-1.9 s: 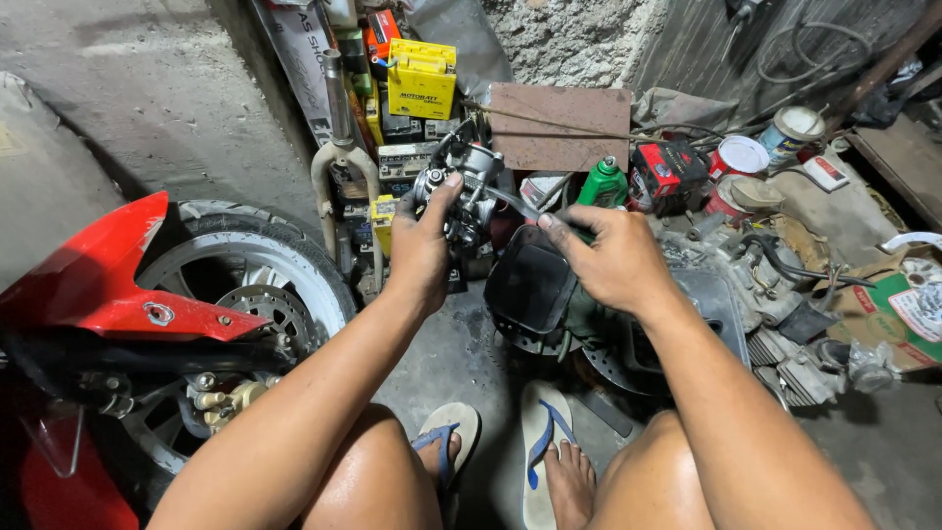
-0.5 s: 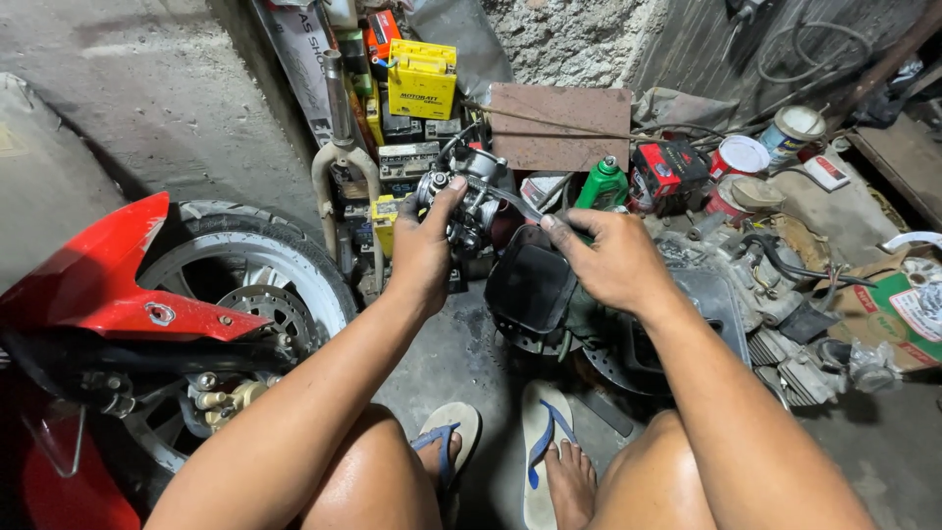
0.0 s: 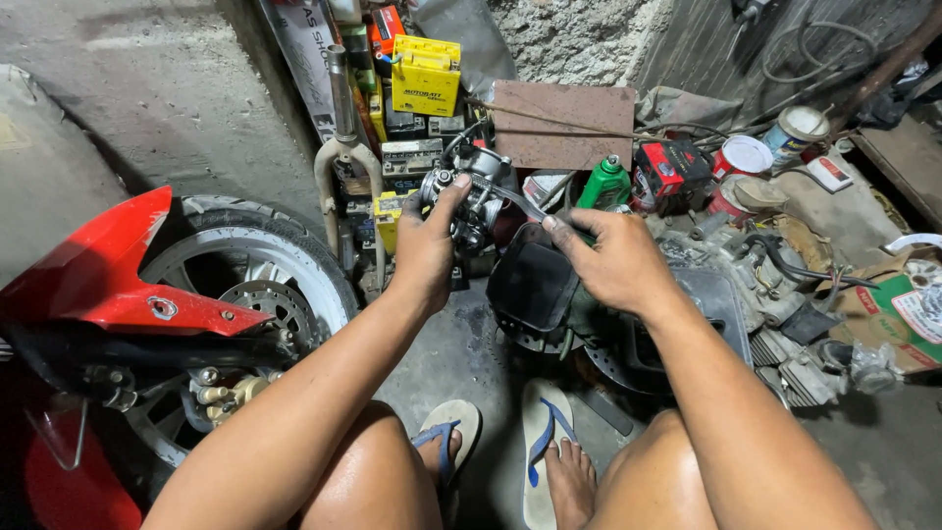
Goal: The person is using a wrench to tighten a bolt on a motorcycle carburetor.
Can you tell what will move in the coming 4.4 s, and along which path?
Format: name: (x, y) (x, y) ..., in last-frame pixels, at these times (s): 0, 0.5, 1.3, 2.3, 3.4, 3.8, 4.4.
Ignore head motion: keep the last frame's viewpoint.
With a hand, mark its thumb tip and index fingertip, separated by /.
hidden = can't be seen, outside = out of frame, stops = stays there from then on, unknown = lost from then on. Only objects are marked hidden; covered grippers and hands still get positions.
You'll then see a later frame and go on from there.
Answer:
small toothbrush-style brush: (531, 211) (532, 212) (531, 209) (537, 206) (533, 194) (538, 197) (555, 196)
left hand: (449, 187)/(430, 198) (455, 185)/(433, 196) (474, 179)/(450, 191) (453, 182)/(422, 191) (455, 185)/(423, 188) (464, 190)/(424, 188) (460, 174)/(431, 183)
right hand: (552, 227)/(546, 232) (547, 227)/(547, 233) (542, 228)/(552, 236) (554, 225)/(552, 212) (551, 217)/(549, 212) (555, 219)/(552, 214) (577, 216)/(572, 214)

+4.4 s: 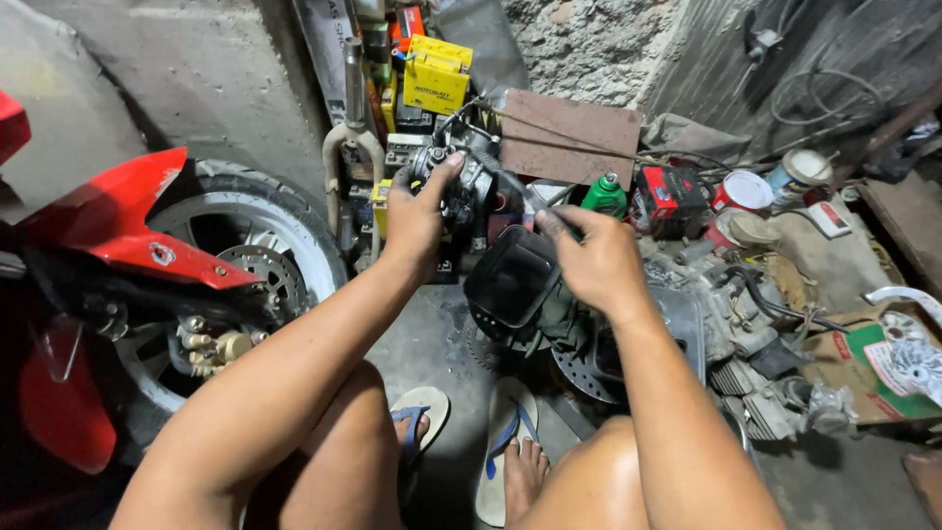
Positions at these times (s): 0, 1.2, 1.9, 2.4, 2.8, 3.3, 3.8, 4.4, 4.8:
metal carburetor: (453, 180) (412, 150) (388, 160) (354, 165) (337, 174) (351, 170) (438, 185) (510, 207) (518, 202)
small toothbrush-style brush: (530, 199) (561, 208) (486, 176) (431, 173) (418, 181) (436, 186) (510, 198) (556, 211) (565, 208)
left hand: (447, 167)/(422, 174) (446, 156)/(386, 142) (415, 204)/(361, 137) (383, 204)/(325, 139) (370, 213)/(309, 145) (382, 209)/(324, 147) (445, 228)/(416, 154) (505, 260)/(498, 178) (510, 254)/(509, 178)
right hand: (547, 219)/(545, 218) (566, 210)/(565, 206) (513, 202)/(517, 188) (454, 195)/(450, 188) (442, 203)/(441, 197) (462, 209)/(458, 201) (528, 225)/(527, 205) (573, 240)/(571, 228) (578, 244)/(576, 234)

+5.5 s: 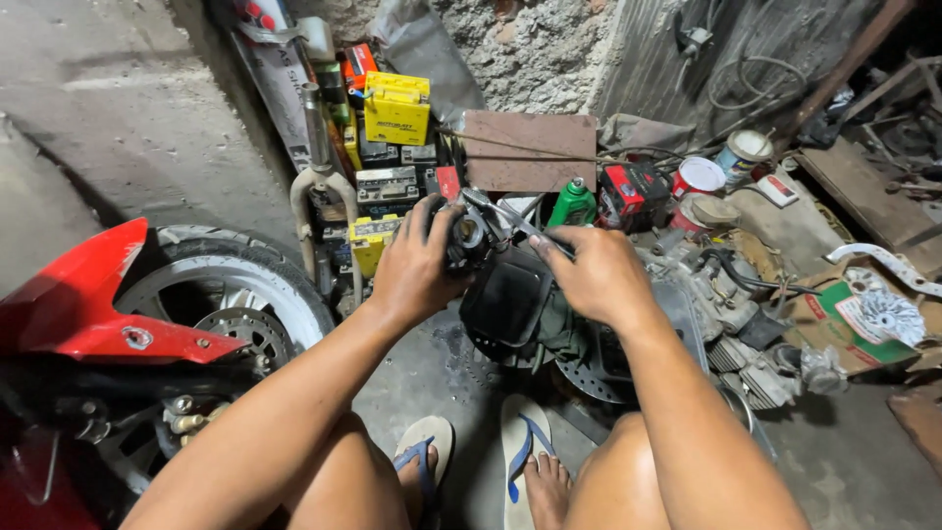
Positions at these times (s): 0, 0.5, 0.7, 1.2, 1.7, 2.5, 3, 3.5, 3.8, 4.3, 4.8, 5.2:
metal carburetor: (471, 233) (453, 240) (447, 241) (411, 219) (426, 199) (434, 202) (427, 202) (424, 201) (420, 201) (433, 204) stops
small toothbrush-style brush: (525, 228) (496, 231) (495, 232) (519, 195) (509, 183) (503, 208) (498, 209) (504, 203) (514, 199) (527, 203) (515, 225) (513, 224)
left hand: (467, 280)/(458, 211) (454, 287)/(444, 218) (450, 290)/(436, 220) (430, 229)/(375, 210) (417, 199)/(393, 212) (423, 196)/(401, 211) (406, 198)/(390, 215) (410, 197)/(394, 213) (399, 201)/(381, 216) (420, 201)/(397, 214) (426, 203)/(397, 207) (432, 201)/(405, 206)
right hand: (547, 247)/(544, 239) (516, 251)/(514, 242) (520, 252)/(515, 242) (536, 223)/(533, 215) (532, 218)/(519, 208) (527, 224)/(522, 213) (524, 227)/(521, 215) (529, 225)/(527, 215) (537, 222)/(534, 213) (551, 222)/(550, 210) (544, 244)/(542, 236) (536, 242)/(533, 234)

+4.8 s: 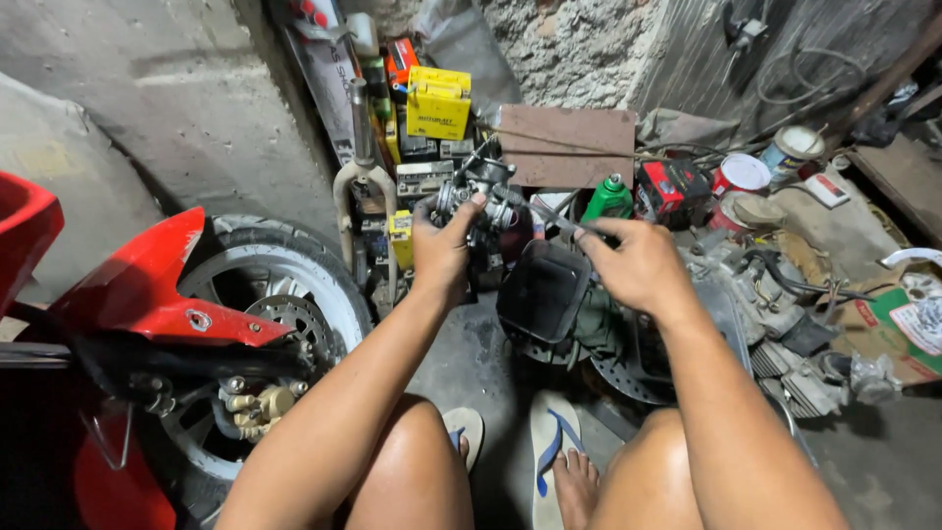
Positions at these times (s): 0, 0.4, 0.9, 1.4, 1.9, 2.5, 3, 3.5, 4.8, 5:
metal carburetor: (477, 199) (479, 192) (462, 190) (459, 194) (462, 192) (462, 190) (460, 191) (463, 192) (480, 200) (481, 200)
small toothbrush-style brush: (558, 221) (556, 220) (547, 235) (538, 234) (536, 234) (539, 236) (540, 234) (537, 234) (558, 216) (545, 225)
left hand: (470, 198)/(439, 201) (477, 196)/(448, 200) (459, 190)/(425, 194) (458, 190)/(424, 195) (454, 194)/(421, 202) (456, 192)/(419, 200) (462, 191)/(424, 195) (468, 193)/(437, 198) (471, 201)/(447, 206) (476, 204)/(452, 208)
right hand: (588, 241)/(585, 232) (580, 239)/(576, 231) (576, 250)/(570, 239) (564, 251)/(561, 240) (560, 250)/(552, 241) (566, 251)/(556, 245) (565, 249)/(555, 244) (561, 251)/(551, 244) (580, 231)/(580, 228) (565, 239)/(564, 234)

